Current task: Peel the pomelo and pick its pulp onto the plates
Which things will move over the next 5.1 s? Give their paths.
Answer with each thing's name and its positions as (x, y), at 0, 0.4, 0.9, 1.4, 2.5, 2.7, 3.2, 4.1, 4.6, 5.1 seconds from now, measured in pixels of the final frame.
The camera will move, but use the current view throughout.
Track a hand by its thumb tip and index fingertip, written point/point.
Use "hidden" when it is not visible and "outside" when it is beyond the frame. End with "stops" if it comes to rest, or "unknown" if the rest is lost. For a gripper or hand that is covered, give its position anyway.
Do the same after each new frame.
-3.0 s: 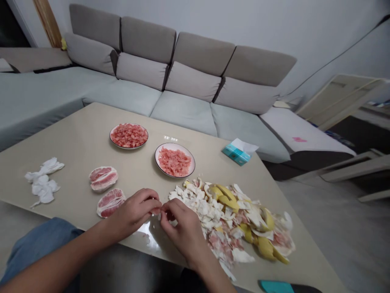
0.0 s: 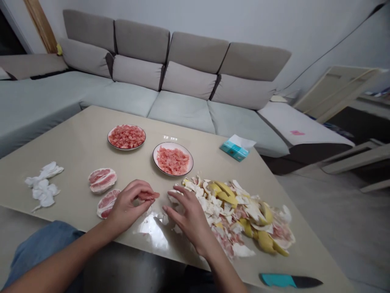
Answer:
pink pomelo pulp segment: (148, 196) (149, 204) (145, 189) (150, 185) (151, 183) (151, 183) (152, 185) (151, 183) stops
left hand: (152, 199)/(153, 195) (158, 208)/(158, 204) (149, 187)/(150, 187) (154, 188)/(153, 186) (154, 183)/(153, 183) (155, 186)/(153, 183) stops
right hand: (166, 205)/(166, 196) (160, 206)/(157, 205) (174, 175)/(172, 174) (153, 187)/(154, 184) (173, 166)/(171, 161) (160, 181)/(158, 178) (156, 181)/(157, 183) (153, 186)/(153, 184) stops

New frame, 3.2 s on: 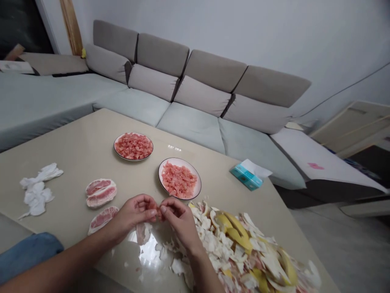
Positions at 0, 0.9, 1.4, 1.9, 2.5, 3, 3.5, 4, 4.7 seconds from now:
pink pomelo pulp segment: (155, 212) (154, 208) (152, 209) (153, 207) (155, 209) (155, 208) (155, 206) (148, 196) (150, 200)
left hand: (158, 211)/(155, 208) (157, 213)/(156, 206) (158, 214)/(154, 207) (157, 213)/(153, 207) (155, 207)/(153, 204) (156, 210)/(155, 204) (153, 205)/(153, 201) (151, 199)/(151, 196) (151, 201)/(152, 197)
right hand: (161, 208)/(161, 209) (156, 212)/(156, 209) (156, 211)/(155, 208) (156, 209)/(154, 207) (162, 202)/(160, 204) (160, 205)/(157, 205) (162, 203)/(157, 205) (182, 176)/(178, 178) (178, 179)/(177, 177)

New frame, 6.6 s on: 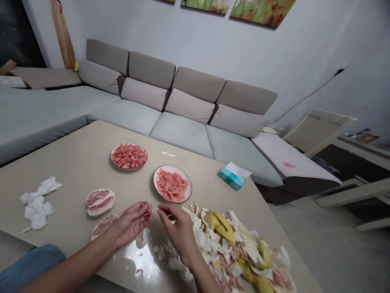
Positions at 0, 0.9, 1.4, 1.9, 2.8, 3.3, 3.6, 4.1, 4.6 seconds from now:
pink pomelo pulp segment: (149, 210) (155, 217) (152, 215) (152, 220) (150, 223) (152, 225) (155, 225) (156, 235) (159, 236)
left hand: (147, 208)/(147, 207) (153, 216)/(151, 213) (151, 215)/(150, 210) (152, 219)/(150, 215) (155, 225)/(152, 219) (156, 225)/(155, 223) (159, 231)/(156, 225) (159, 240)/(157, 233) (160, 234)/(156, 229)
right hand: (162, 208)/(158, 205) (159, 218)/(157, 223) (156, 218)/(155, 221) (160, 219)/(158, 229) (228, 229)/(230, 227) (234, 227)/(233, 233) (206, 225)/(205, 223) (161, 234)/(159, 234) (164, 231)/(161, 231)

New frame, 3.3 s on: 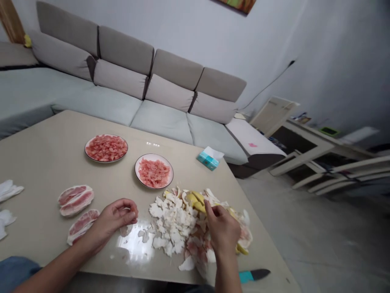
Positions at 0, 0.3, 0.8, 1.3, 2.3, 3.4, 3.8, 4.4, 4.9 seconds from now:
pink pomelo pulp segment: (133, 213) (136, 213) (138, 221) (141, 222) (137, 217) (138, 219) (138, 218) (134, 211) (130, 210)
left hand: (137, 212)/(136, 210) (140, 217)/(138, 212) (141, 226)/(139, 219) (141, 220)/(138, 216) (140, 215)/(139, 212) (140, 214)/(139, 212) (141, 216)/(136, 218) (137, 209)/(137, 205) (131, 205)/(133, 205)
right hand: (209, 202)/(208, 207) (185, 204)/(184, 203) (142, 220)/(141, 220) (145, 217)/(143, 216) (139, 220)/(142, 213) (145, 217)/(144, 219) (141, 219)/(141, 219) (159, 189)/(158, 183) (137, 210)/(132, 209)

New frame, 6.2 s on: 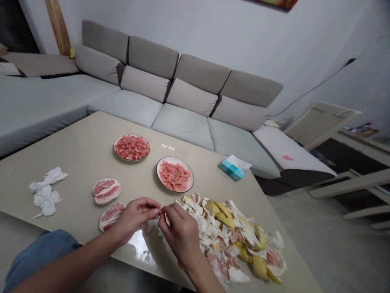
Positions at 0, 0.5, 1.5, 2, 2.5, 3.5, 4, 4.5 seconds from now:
pink pomelo pulp segment: (158, 212) (156, 209) (185, 177) (179, 225) (163, 213) (178, 214) (179, 220) (170, 208)
left hand: (160, 211)/(160, 206) (157, 207)/(157, 203) (194, 181)/(190, 178) (200, 248)/(191, 218) (165, 211)/(164, 205) (175, 211)/(176, 205) (178, 217)/(175, 211) (165, 207)/(169, 199)
right hand: (164, 213)/(160, 217) (171, 213)/(169, 219) (177, 222)/(180, 208) (169, 233)/(176, 211) (178, 227)/(171, 228) (183, 222)/(180, 218) (184, 230)/(179, 220) (187, 225)/(184, 233)

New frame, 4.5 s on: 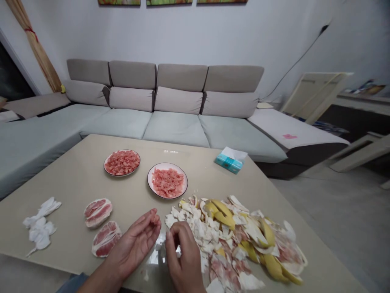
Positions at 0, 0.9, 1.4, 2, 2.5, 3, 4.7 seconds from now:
pink pomelo pulp segment: (155, 219) (163, 232) (164, 234) (164, 236) (163, 235) (160, 234) hidden
left hand: (150, 219)/(154, 210) (166, 234)/(163, 227) (166, 237)/(163, 231) (164, 230)/(163, 226) (160, 224)/(159, 217) (159, 229)/(156, 223) (158, 155)/(159, 156)
right hand: (170, 235)/(168, 243) (167, 233)/(162, 233) (165, 238)/(163, 236) (165, 232)/(165, 232) (166, 230)/(167, 230) (168, 229)/(166, 229) (172, 169)/(169, 167)

